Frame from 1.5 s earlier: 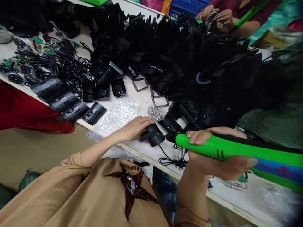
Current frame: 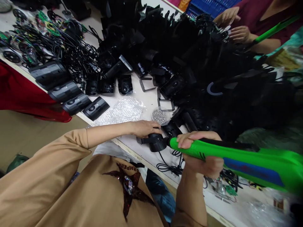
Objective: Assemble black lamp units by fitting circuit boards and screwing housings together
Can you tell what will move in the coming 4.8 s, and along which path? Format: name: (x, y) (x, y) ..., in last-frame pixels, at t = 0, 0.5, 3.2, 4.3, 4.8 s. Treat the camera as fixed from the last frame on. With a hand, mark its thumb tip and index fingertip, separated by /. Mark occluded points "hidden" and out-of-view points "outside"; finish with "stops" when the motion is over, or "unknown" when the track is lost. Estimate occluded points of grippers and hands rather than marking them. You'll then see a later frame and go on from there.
green electric screwdriver: (223, 158) (256, 170) hidden hidden outside
left hand: (147, 135)/(162, 135) (150, 127)/(163, 124) (158, 136)/(158, 144) (145, 149)/(156, 132) (142, 152)/(155, 139)
right hand: (217, 158)/(194, 139) (276, 179)/(233, 141) unknown

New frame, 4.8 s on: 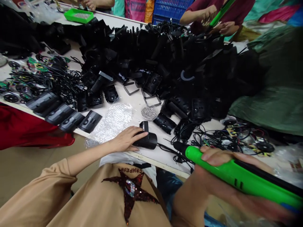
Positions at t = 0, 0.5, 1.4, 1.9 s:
green electric screwdriver: (244, 178) (231, 149) (218, 117) (216, 89)
left hand: (139, 149)/(147, 133) (138, 144)/(150, 132) (141, 146)/(149, 128) (145, 135)/(149, 132)

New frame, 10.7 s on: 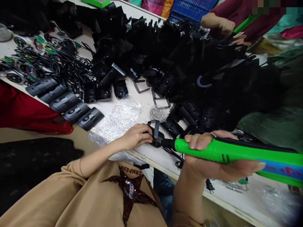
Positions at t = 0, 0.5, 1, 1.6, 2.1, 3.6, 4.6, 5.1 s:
green electric screwdriver: (241, 155) (238, 155) (235, 149) (221, 141) (199, 133) (232, 109) stops
black lamp unit with bracket and cord: (154, 136) (154, 136) (154, 137) (153, 137) (153, 138) (180, 152) (161, 142) (157, 137)
left hand: (153, 142)/(152, 140) (154, 144)/(152, 142) (152, 145)/(154, 129) (150, 144)/(156, 130) (149, 145)/(155, 130) (166, 131)/(173, 131) unknown
right hand: (274, 166)/(220, 134) (253, 162)/(212, 134) (237, 151)/(212, 129) (224, 145)/(200, 127) (201, 141)/(178, 126) (186, 165)/(198, 138) (162, 152)/(164, 156) (153, 148)/(173, 139)

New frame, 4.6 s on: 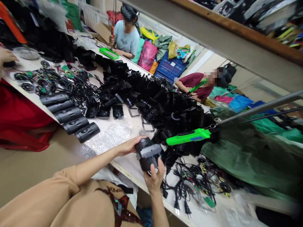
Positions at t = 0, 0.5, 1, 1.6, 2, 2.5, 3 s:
black lamp unit with bracket and cord: (149, 155) (146, 151) (140, 149) (138, 148) (138, 144) (137, 145) (136, 142)
right hand: (148, 167)/(151, 165) (142, 162)/(157, 153) (138, 160)/(151, 150) (136, 159)/(148, 147) (134, 156)/(147, 143) (133, 155)/(146, 144) (134, 154)/(147, 141)

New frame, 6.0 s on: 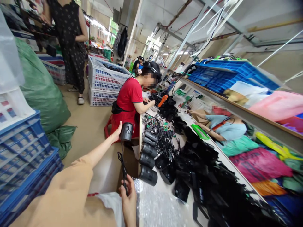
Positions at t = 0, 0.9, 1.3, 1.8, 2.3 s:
black lamp unit with bracket and cord: (126, 132) (129, 135) (130, 136) (133, 138) (140, 149)
left hand: (121, 121)/(128, 128) (126, 124)/(132, 133) (128, 125)/(133, 132) (130, 128)/(135, 136) (127, 159)/(124, 164)
right hand: (123, 185)/(127, 175) (124, 186)/(129, 177) (125, 186)/(129, 178) (127, 187)/(131, 178) (127, 192)/(131, 181)

